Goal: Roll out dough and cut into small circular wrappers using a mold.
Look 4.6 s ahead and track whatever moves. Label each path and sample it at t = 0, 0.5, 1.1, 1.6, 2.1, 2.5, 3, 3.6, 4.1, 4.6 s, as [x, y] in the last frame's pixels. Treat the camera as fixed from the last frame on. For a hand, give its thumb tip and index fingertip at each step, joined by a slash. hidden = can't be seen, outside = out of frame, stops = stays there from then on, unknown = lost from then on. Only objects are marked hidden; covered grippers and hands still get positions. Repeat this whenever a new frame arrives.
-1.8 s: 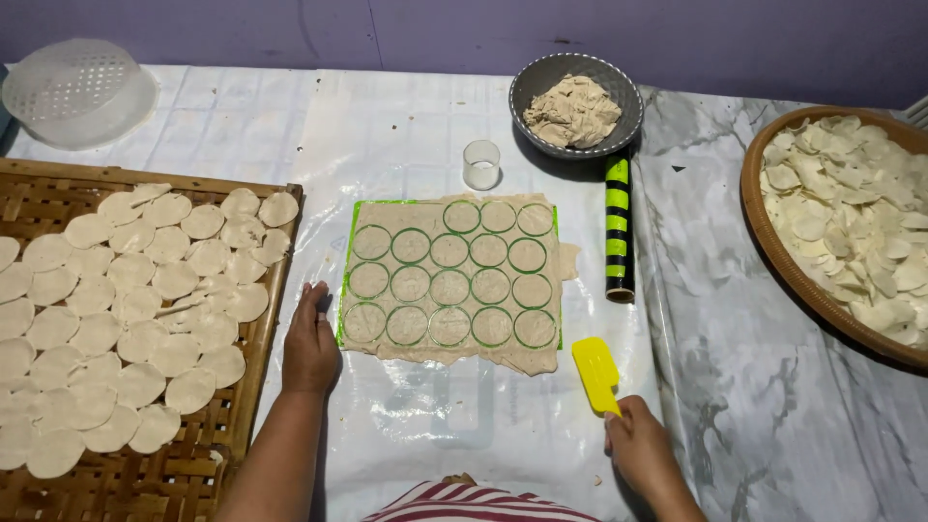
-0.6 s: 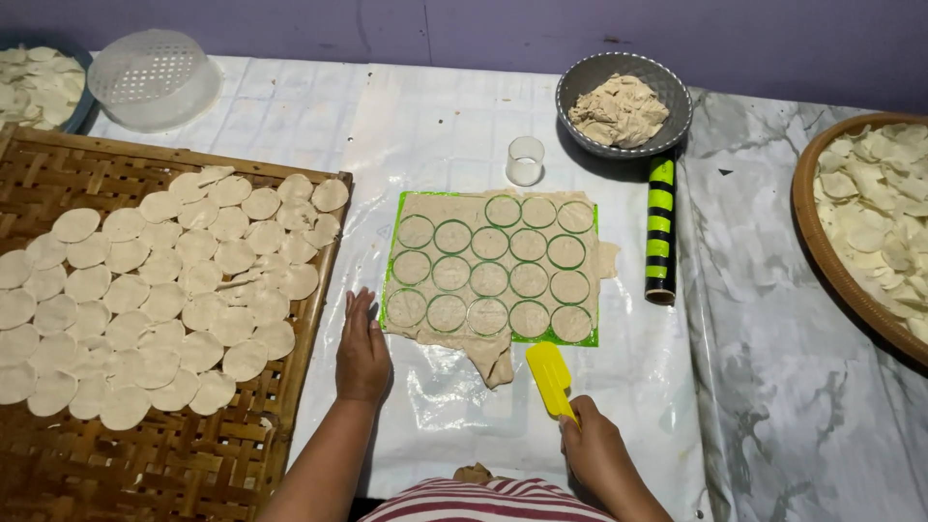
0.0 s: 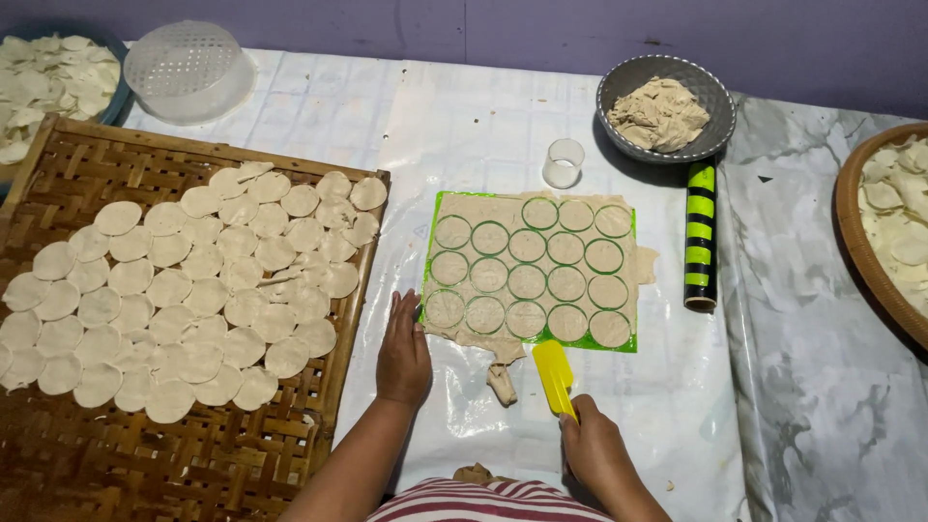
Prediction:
yellow plastic spatula: [557, 386] [489, 383] [463, 383] [502, 403] [460, 357] [470, 375] [457, 359] [437, 332] [433, 307] [460, 253]
large dough scrap: [500, 368] [474, 370] [452, 362] [454, 372] [433, 369] [432, 367] [428, 335] [406, 318] [417, 293] [435, 243]
left hand: [415, 326]/[416, 295] [411, 326]/[413, 297] [411, 327]/[411, 298] [409, 327]/[411, 297] [407, 352]/[396, 317] [429, 399]/[391, 341] [415, 336]/[373, 296] [410, 343]/[377, 308] [409, 344]/[382, 310] [410, 342]/[384, 311]
right hand: [565, 415]/[569, 416] [515, 417]/[518, 406] [500, 414]/[486, 387] [514, 432]/[514, 445] [474, 381]/[476, 391] [517, 394]/[485, 365] [501, 374]/[463, 354] [458, 359]/[448, 341] [472, 330]/[449, 305] [480, 280]/[468, 266]

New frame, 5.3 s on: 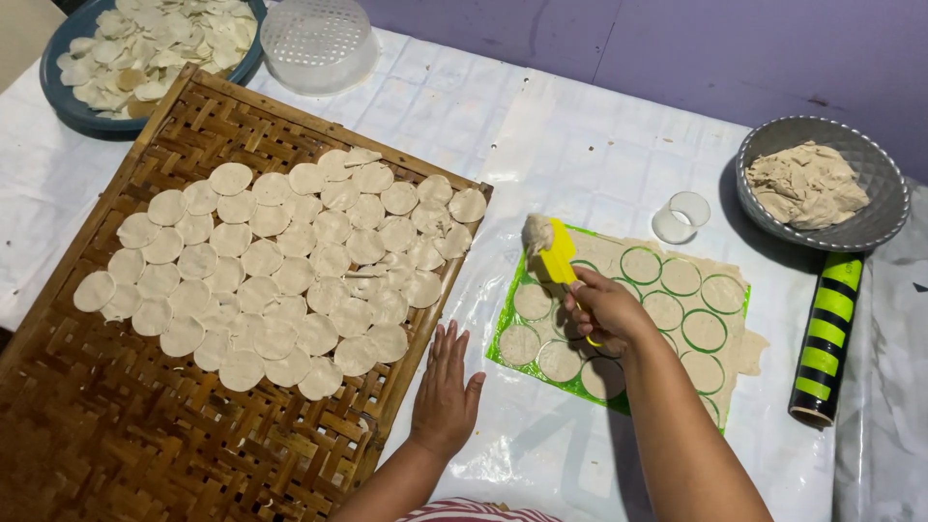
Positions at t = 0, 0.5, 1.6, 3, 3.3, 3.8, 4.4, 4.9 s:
yellow plastic spatula: [560, 257] [546, 245] [679, 202] [770, 290] [777, 387] [756, 456] [748, 431] [764, 435]
large dough scrap: [536, 233] [527, 223] [661, 167] [615, 207] stops
left hand: [481, 372]/[461, 330] [478, 373]/[456, 333] [478, 372]/[458, 332] [472, 366]/[452, 327] [468, 363]/[451, 327] stops
right hand: [576, 286]/[565, 269] [562, 273]/[557, 254] [683, 241]/[675, 213] [775, 339]/[779, 307] [806, 444]/[800, 407] [778, 510]/[770, 476] [764, 486]/[760, 449] [792, 488]/[775, 451]

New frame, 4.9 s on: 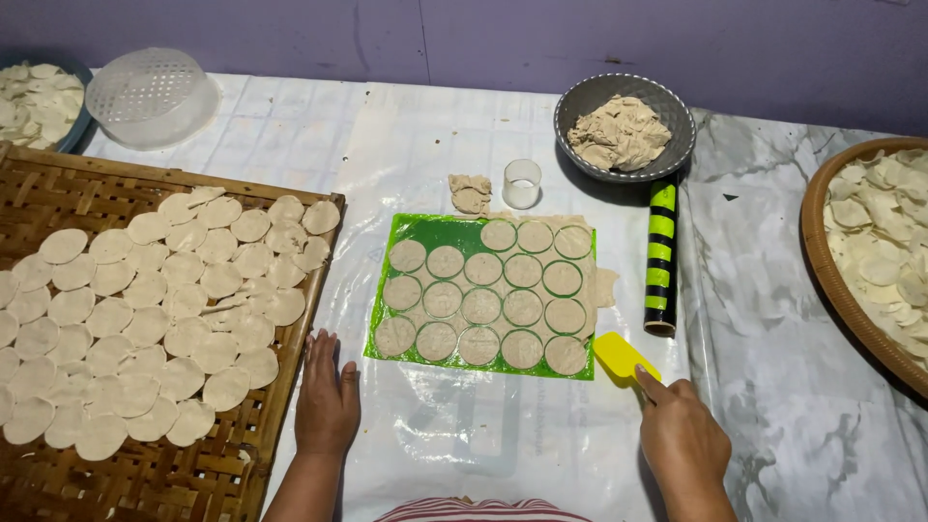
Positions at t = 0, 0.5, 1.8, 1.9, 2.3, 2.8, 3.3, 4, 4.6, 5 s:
yellow plastic spatula: [626, 361] [628, 323] [549, 211] [513, 209] [485, 215] [508, 195] [622, 252] [621, 256] [582, 235] [535, 198]
dough scrap strip with tab: [603, 289] [600, 291] [517, 206] [481, 209] [452, 187] [445, 184] stops
thin dough scrap strip: [560, 220] [560, 220] [560, 220] [560, 220] [560, 220] [560, 220] [560, 220] [560, 220] [546, 224] [500, 180]
right hand: [653, 400]/[638, 373] [644, 362]/[638, 338] [573, 235]/[561, 216] [540, 232]/[529, 215] [496, 221]/[499, 237] [531, 226]/[530, 210] [641, 271]/[639, 259] [643, 270]/[639, 261] [613, 247]/[601, 240] [565, 216]/[550, 209]

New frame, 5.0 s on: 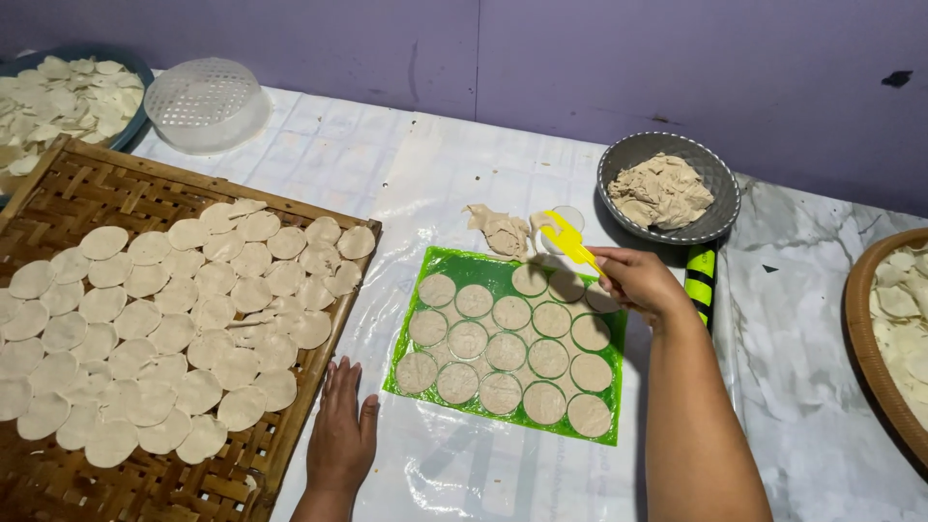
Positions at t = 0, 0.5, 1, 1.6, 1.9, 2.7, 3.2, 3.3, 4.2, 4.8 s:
yellow plastic spatula: [571, 242] [518, 236] [639, 277] [641, 341] [639, 330] [632, 315] [608, 291] [572, 302] [504, 376] [490, 372]
thin dough scrap strip: [541, 223] [510, 248] [529, 255] stops
round dough wrapper: [603, 297] [603, 297] [603, 297] [603, 297] [603, 297] [601, 296] [585, 287] [570, 302] [436, 428] [416, 429]
left hand: [373, 394]/[355, 365] [376, 394]/[356, 364] [374, 393]/[355, 364] [372, 392]/[354, 364] [372, 392]/[353, 364] [370, 396]/[351, 366] [338, 377]/[353, 363] [364, 373]/[382, 360] [416, 390]/[437, 383] [379, 389]/[411, 382]
right hand: [601, 263]/[585, 254] [540, 265]/[527, 248] [650, 320]/[643, 311] [669, 383]/[653, 353] [667, 364]/[651, 341] [652, 359]/[643, 329] [641, 339]/[623, 309] [616, 349]/[591, 315] [542, 418]/[527, 375] [467, 411]/[450, 407]

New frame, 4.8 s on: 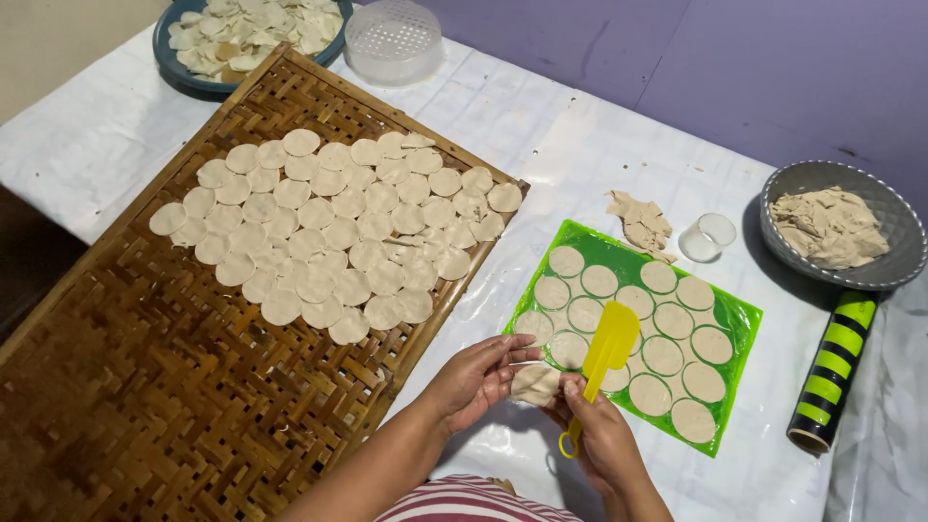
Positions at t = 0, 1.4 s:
yellow plastic spatula: [605, 357] [543, 312]
round dough wrapper: [535, 384] [492, 358]
left hand: [504, 339]/[531, 342] [474, 332]/[490, 341]
right hand: [573, 386]/[554, 378] [524, 355]/[512, 352]

